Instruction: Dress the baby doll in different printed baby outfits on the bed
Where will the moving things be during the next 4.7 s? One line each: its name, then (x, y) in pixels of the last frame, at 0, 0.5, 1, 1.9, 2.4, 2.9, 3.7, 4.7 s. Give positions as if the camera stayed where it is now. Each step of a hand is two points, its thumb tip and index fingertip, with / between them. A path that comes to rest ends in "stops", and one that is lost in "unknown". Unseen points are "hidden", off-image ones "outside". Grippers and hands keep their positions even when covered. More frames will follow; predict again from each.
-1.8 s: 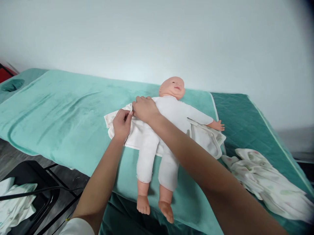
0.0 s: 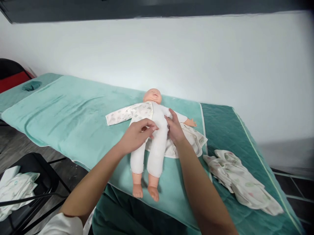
baby doll: (156, 121) (157, 123) (153, 115) (144, 115) (147, 126) stops
printed baby shirt: (145, 113) (148, 120) (155, 123) (166, 128) (150, 126) (145, 123) stops
left hand: (151, 126)/(153, 128) (153, 145)/(153, 143) (180, 120)/(184, 116) (168, 114)/(171, 113) (151, 104)/(154, 105) (129, 130)/(131, 130) (119, 125)/(113, 117) (118, 127)/(121, 124)

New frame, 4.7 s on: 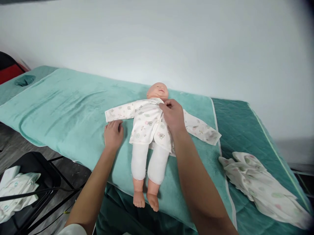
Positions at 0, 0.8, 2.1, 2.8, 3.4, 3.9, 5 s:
baby doll: (153, 127) (153, 127) (160, 122) (162, 120) (161, 117) (158, 119) (161, 130)
printed baby shirt: (152, 122) (151, 122) (161, 116) (162, 115) (161, 114) (158, 115) (162, 114)
left hand: (120, 126)/(123, 123) (135, 139)/(132, 145) (146, 110)/(152, 109) (148, 108)/(148, 108) (147, 107)/(149, 107) (146, 110)/(147, 109) (140, 132)/(140, 128)
right hand: (161, 105)/(164, 108) (154, 108)/(161, 114) unknown

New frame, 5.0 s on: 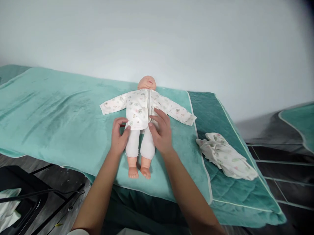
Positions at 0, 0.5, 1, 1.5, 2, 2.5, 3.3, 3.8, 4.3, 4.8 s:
printed baby pants: (225, 155) (225, 155) (225, 155) (225, 155) (219, 151) (184, 173) (140, 190) hidden hidden hidden
left hand: (129, 126)/(128, 123) (135, 128)/(134, 121) (128, 123)/(128, 123) (120, 125)/(119, 120) (127, 136)/(130, 132) (148, 171)/(153, 166) (119, 169)/(135, 167) unknown
right hand: (151, 125)/(150, 121) (191, 157)/(197, 150) (158, 124)/(156, 122) (175, 128)/(181, 122) (210, 154)/(220, 148) (198, 144)/(187, 141) (156, 142)/(143, 137) unknown

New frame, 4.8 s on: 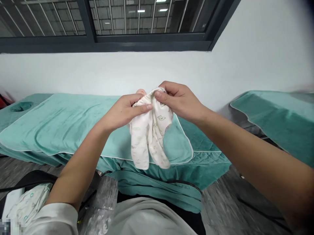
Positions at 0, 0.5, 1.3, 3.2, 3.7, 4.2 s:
left hand: (153, 102)/(145, 107) (154, 107)/(148, 111) (152, 112)/(151, 109) (149, 119)/(148, 116) (151, 122)/(151, 120) (160, 129)/(158, 124)
right hand: (154, 94)/(158, 101) (158, 94)/(155, 102) (150, 116)/(150, 119) (155, 120)/(154, 119) unknown

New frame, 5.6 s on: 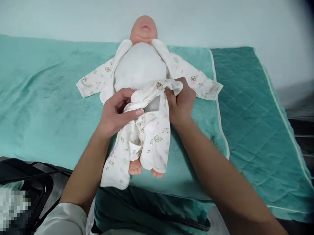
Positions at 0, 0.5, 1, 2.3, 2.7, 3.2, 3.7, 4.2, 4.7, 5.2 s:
printed baby pants: (144, 127) (134, 136) (131, 146) (144, 132) (140, 143) (154, 162) (143, 164) (142, 154) (137, 138) (141, 134)
left hand: (145, 111)/(138, 101) (131, 108)/(126, 103) (130, 106)/(125, 105) (143, 122)/(141, 98) (133, 133)/(132, 125) (155, 203)/(151, 185) (119, 185)/(118, 179) (119, 150)/(121, 149) (110, 111)/(110, 108) (111, 109)/(115, 105)
right hand: (165, 85)/(164, 92) (131, 127)/(145, 119) unknown

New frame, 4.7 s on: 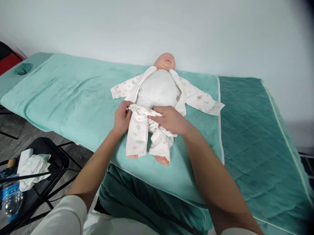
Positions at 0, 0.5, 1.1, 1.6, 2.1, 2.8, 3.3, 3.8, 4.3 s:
printed baby pants: (148, 131) (152, 128) (150, 129) (150, 129) (150, 129) (150, 129) (150, 129) (151, 129) (152, 124)
left hand: (133, 108)/(133, 106) (133, 108)/(137, 105) (125, 91)/(127, 87) (139, 82)/(134, 89) (121, 90)/(119, 88) (135, 95)/(138, 93) (141, 92)/(138, 94) (145, 109)/(141, 108) (144, 89)/(139, 92)
right hand: (148, 116)/(157, 120) (163, 101)/(166, 111) (181, 93)/(184, 91) (179, 92)/(182, 99) (203, 107)/(209, 101) (180, 103)/(176, 95) (171, 102)/(175, 106) (161, 114)/(169, 114) (172, 101)/(178, 110)

